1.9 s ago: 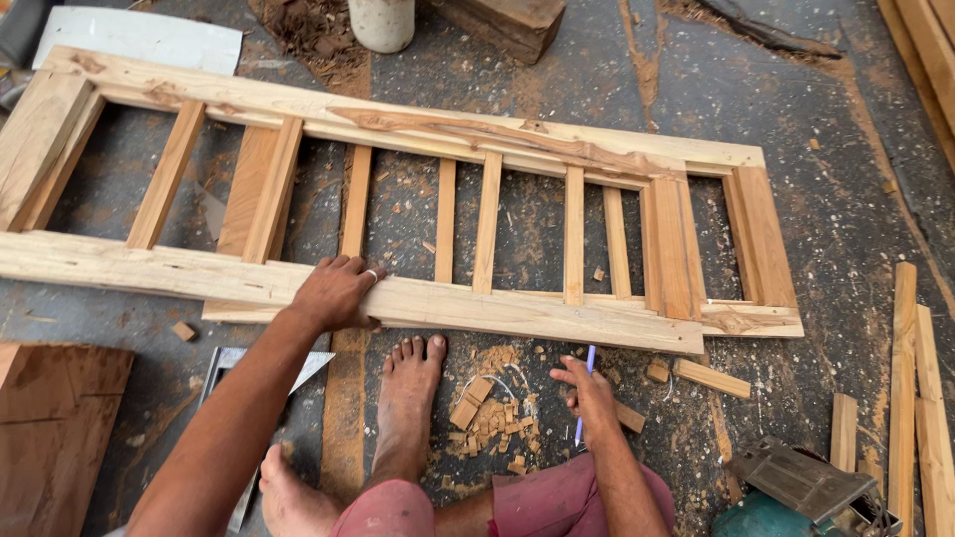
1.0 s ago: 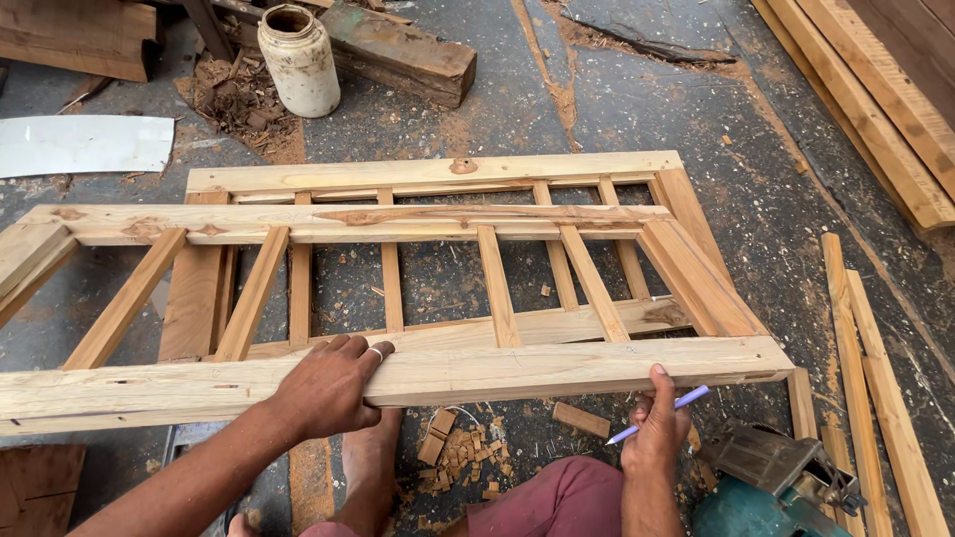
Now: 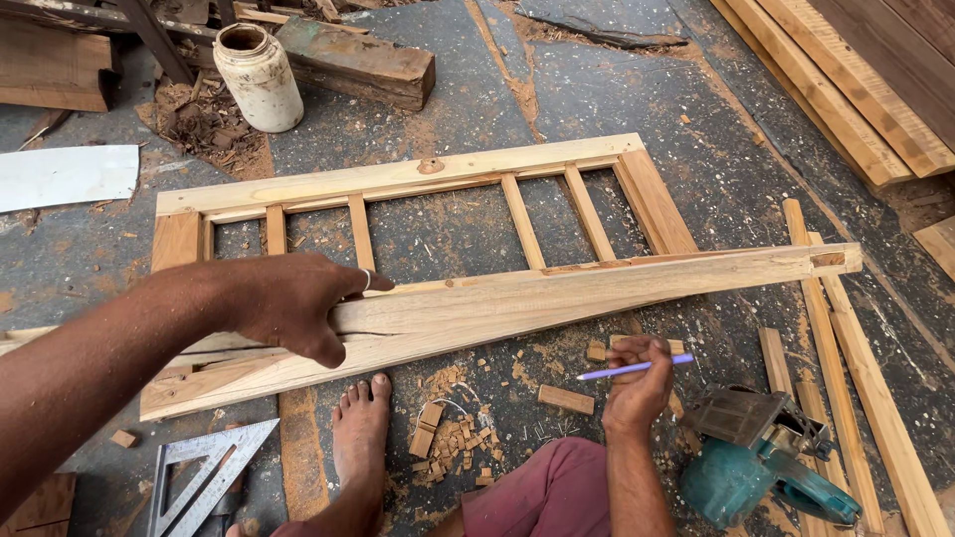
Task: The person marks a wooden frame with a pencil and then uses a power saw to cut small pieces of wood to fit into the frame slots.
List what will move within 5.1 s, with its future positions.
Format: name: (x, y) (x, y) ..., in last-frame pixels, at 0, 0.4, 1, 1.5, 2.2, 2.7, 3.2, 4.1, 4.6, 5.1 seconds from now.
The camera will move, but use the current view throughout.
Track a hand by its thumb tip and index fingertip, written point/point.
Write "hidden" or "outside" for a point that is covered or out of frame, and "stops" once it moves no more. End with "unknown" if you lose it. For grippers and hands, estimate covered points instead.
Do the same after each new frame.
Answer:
wooden frame: (433, 310) (420, 261) (423, 242) (428, 242) (454, 221) (505, 217) (499, 214) (522, 209) (551, 208) (553, 203)
purple pencil: (636, 367) (530, 342) (490, 327) (487, 328) (516, 328) (504, 281) (501, 278) (635, 286) (611, 266) (600, 298)
short wooden slat: (84, 335) (77, 315) (62, 308) (60, 311) (37, 305) hidden hidden hidden hidden hidden
short wooden slat: (200, 329) (187, 311) (170, 286) (159, 287) (131, 266) (244, 305) (245, 302) hidden hidden hidden
short wooden slat: (491, 289) (480, 270) (477, 264) (477, 265) (488, 255) (489, 252) (487, 249) (473, 243) (486, 248) (488, 247)
short wooden slat: (592, 277) (579, 258) (583, 254) (582, 252) (595, 243) (596, 239) (598, 239) (578, 234) stops
left hand: (343, 365)/(384, 290) (485, 264)/(489, 233) (479, 253)/(488, 218) (483, 254)/(484, 205) (504, 234)/(494, 198) (516, 209)/(485, 167) (521, 206)/(485, 155) (596, 204)/(568, 153) (647, 201)/(629, 154) (652, 201)/(637, 151)
right hand: (663, 346)/(639, 340) (535, 342)/(525, 335) (493, 331)/(488, 315) (490, 332)/(486, 316) (519, 348)/(517, 316) (483, 305)/(517, 266) (475, 306)/(509, 266) (619, 313)/(643, 281) (599, 294)/(624, 260) (591, 323)/(599, 288)

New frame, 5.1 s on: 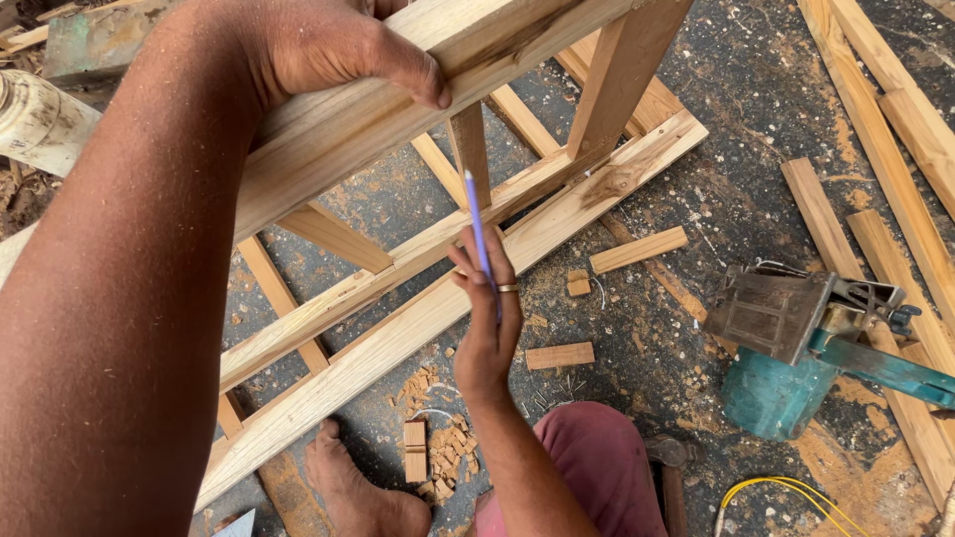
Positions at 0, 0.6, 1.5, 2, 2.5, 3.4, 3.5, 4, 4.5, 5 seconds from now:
wooden frame: (321, 179) (316, 188) (147, 310) (171, 333) (249, 272) (297, 267) (330, 257) (356, 214) (354, 207) (295, 245)
purple pencil: (480, 242) (491, 260) (548, 111) (375, 1) outside (304, 33) hidden hidden hidden hidden
short wooden slat: hidden hidden (10, 321) (10, 321) (10, 321) (10, 321) (10, 321) (10, 321) outside outside
short wooden slat: hidden hidden outside (41, 445) (96, 400) (277, 321) (315, 302) (415, 214) (417, 211) (354, 248)
short wooden slat: (336, 237) (330, 238) (311, 259) (305, 275) (359, 226) (439, 228) (470, 212) hidden hidden hidden
short wooden slat: (469, 154) (463, 159) (417, 179) (389, 233) (442, 162) hidden hidden hidden hidden hidden
left hand: (435, 116)/(417, 38) (429, 121)/(386, 40) (397, 103)/(368, 63) (57, 378)/outside (110, 350)/(48, 305) (219, 435)/(221, 407) (224, 432)/(229, 419) (30, 423)/(32, 419) (66, 403)/(75, 398) outside
right hand: (477, 279)/(479, 228) (489, 273)/(489, 243) (517, 177)/(523, 139) (356, 52)/(401, 54) outside (267, 330)/(252, 308) (297, 392)/(273, 376) (391, 399)/(364, 385) (391, 391)/(381, 372) (297, 363)/(306, 342)

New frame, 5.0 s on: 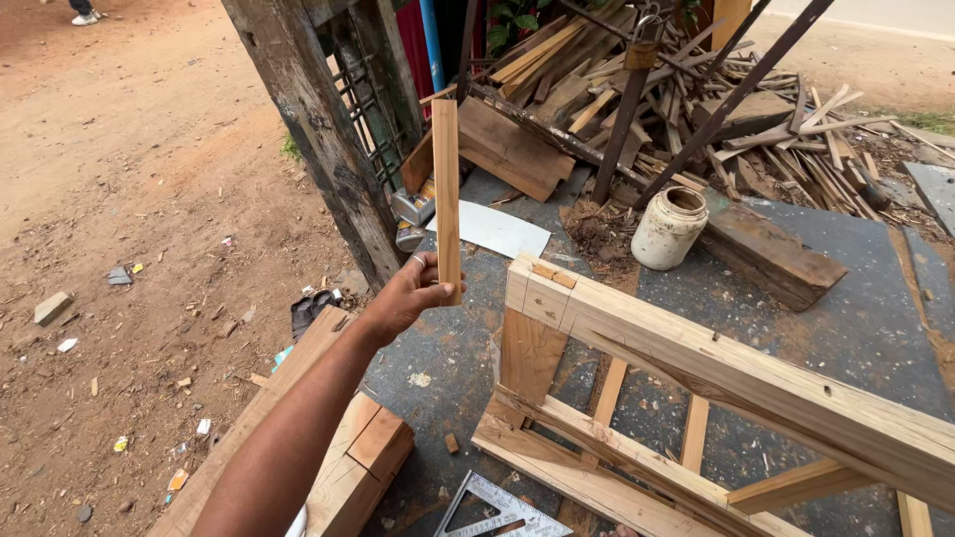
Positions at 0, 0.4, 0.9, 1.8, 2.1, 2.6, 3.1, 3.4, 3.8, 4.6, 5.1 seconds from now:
wooden frame: (746, 425) (823, 471) (849, 474) (829, 461) (835, 454) (824, 444) (829, 449) (825, 450) (828, 447) (822, 445) (784, 421)
purple pencil: hidden hidden outside outside outside outside outside outside outside (910, 436) (694, 408)
short wooden slat: (446, 201) (528, 432) (650, 366) (657, 397) (660, 398) (648, 391) (648, 397) (650, 399) (649, 394) (658, 391) (656, 344)
short wooden slat: (798, 486) (773, 479) (756, 472) (757, 458) (759, 456) (757, 452) (761, 455) (763, 456) (761, 450) (785, 452) (746, 403)
short wooden slat: hidden outside outside outside outside outside outside outside outside outside (926, 534)
left hand: (452, 285)/(450, 261) (525, 445)/(519, 410) (661, 366)/(650, 371) (675, 371)/(680, 380) (680, 379)/(685, 385) (670, 363)/(661, 375) (672, 374)/(667, 375) (674, 383)/(675, 377) (664, 387)/(669, 382) (705, 334)/(688, 345) (666, 292)/(681, 297)
right hand: (627, 468)/(646, 464) outside outside outside outside outside outside outside outside outside (685, 410)/(689, 404)

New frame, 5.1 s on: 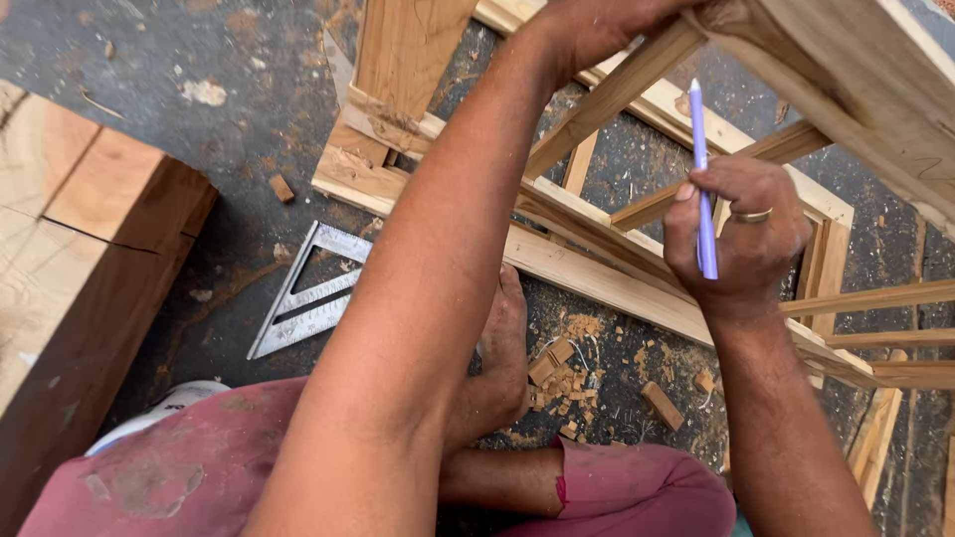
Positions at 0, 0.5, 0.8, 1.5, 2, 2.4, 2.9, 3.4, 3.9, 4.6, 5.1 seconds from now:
wooden frame: (761, 194) (774, 178) (781, 169) (786, 175) (755, 196) (744, 195) (750, 198) (744, 207) (794, 230) (829, 252) (824, 245)
purple pencil: (703, 179) (666, 122) (691, 133) (692, 128) (549, 246) (536, 252) (547, 239) outside (943, 176) outside (633, 310)
short wooden slat: (615, 95) (619, 81) (621, 74) (621, 80) (613, 91) (605, 98) (603, 101) (591, 144) (544, 217) (614, 431) (614, 431)
short wooden slat: (724, 173) (694, 183) (680, 188) (683, 192) (713, 178) (704, 181) (707, 180) (706, 216) (735, 235) (769, 246) (767, 250)
short wooden slat: (865, 298) (874, 294) (878, 292) (896, 292) (843, 301) (832, 298) (834, 301) (868, 334) outside outside outside
short wooden slat: (891, 339) (890, 336) (890, 334) (906, 335) (872, 340) (859, 335) (859, 338) outside outside outside outside
right hand: (688, 181)/(699, 175) (663, 136)/(661, 86) (687, 140)/(683, 89) (692, 138)/(683, 95) (542, 241)/(533, 218) (524, 237)/(521, 219) (543, 241)/(535, 221) outside (949, 161)/(918, 159) outside (634, 302)/(639, 288)

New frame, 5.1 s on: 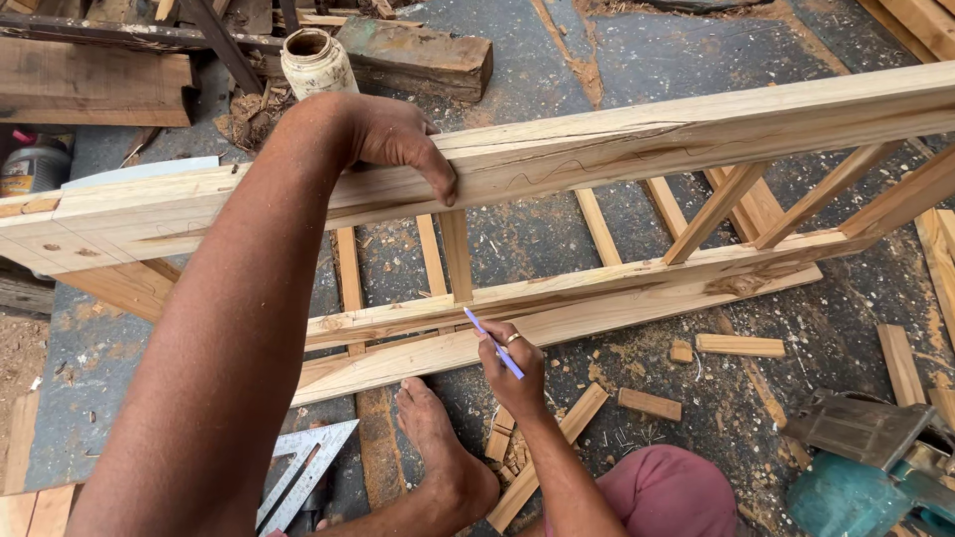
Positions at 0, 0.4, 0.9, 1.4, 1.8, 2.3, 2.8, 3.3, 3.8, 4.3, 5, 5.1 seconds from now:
wooden frame: (500, 216) (520, 212) (526, 212) (535, 210) (540, 211) (535, 215) (531, 217) (535, 219) (531, 220) (597, 249) (602, 207) (585, 190)
purple pencil: (494, 343) (489, 340) (515, 340) (475, 273) (472, 272) (474, 274) (480, 274) (475, 274) (517, 273) outside (901, 229) (856, 213)
short wooden slat: (457, 257) (454, 252) (458, 250) (455, 246) (454, 245) (454, 247) (456, 248) (456, 248) (455, 255) (462, 292) (435, 260) (432, 257)
short wooden slat: (713, 213) (720, 205) (727, 205) (729, 206) (734, 208) (731, 208) (732, 209) (732, 210) (728, 212) (734, 249) (673, 191) (667, 185)
short wooden slat: (825, 195) (829, 184) (837, 190) (842, 189) (846, 192) (840, 192) (844, 192) (845, 196) (840, 196) (853, 227) (774, 164) (767, 159)
left hand: (443, 204)/(437, 185) (447, 194)/(451, 172) (452, 191)/(453, 163) (450, 196)/(450, 157) (455, 197)/(446, 157) (453, 198)/(448, 161) (452, 199)/(445, 160) (451, 201)/(446, 162) (451, 203)/(443, 167) (451, 288)/(459, 250) (425, 297)/(461, 250) (411, 285)/(443, 243)
right hand: (488, 336)/(486, 322) (485, 333)/(484, 321) (504, 329)/(505, 317) (468, 271)/(466, 237) (464, 267)/(461, 235) (467, 270)/(464, 238) (471, 270)/(467, 238) (468, 270)/(463, 239) (508, 270)/(506, 242) outside (870, 179)/(869, 189) (832, 173)/(830, 178)

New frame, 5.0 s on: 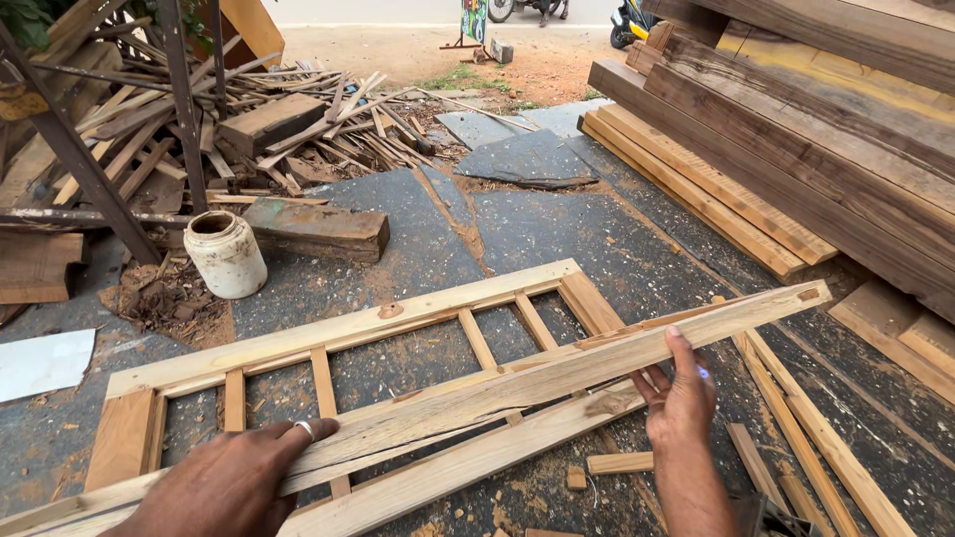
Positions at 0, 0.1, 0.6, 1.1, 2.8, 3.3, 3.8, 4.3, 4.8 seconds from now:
wooden frame: (433, 410) (426, 385) (402, 380) (399, 363) stops
purple pencil: (701, 373) (671, 359) (633, 461) (543, 398) hidden hidden hidden (537, 516) (507, 515)
short wooden slat: (313, 428) (311, 424) (299, 404) (303, 408) (542, 357) (326, 398) (276, 461) (326, 503) (335, 511)
short wooden slat: (533, 347) (529, 341) (497, 359) (494, 370) hidden hidden hidden (461, 460) (416, 494)
short wooden slat: (606, 322) (602, 316) (567, 343) (563, 354) hidden hidden hidden (469, 454) (422, 477)
left hand: (288, 486)/(333, 425) (276, 469)/(317, 415) (311, 487)/(333, 453) (319, 416)/(272, 412) (409, 448)/(389, 436) (332, 460)/(308, 443) (254, 516)/(243, 482) outside/(286, 507) (312, 520)/(285, 477)
right hand: (670, 336)/(675, 339) (645, 330)/(649, 330) (608, 431)/(629, 430) (531, 394)/(537, 390) (461, 405)/(479, 394) (313, 476)/(336, 460) (491, 495)/(519, 495) (501, 524)/(529, 520) outside/(497, 525)

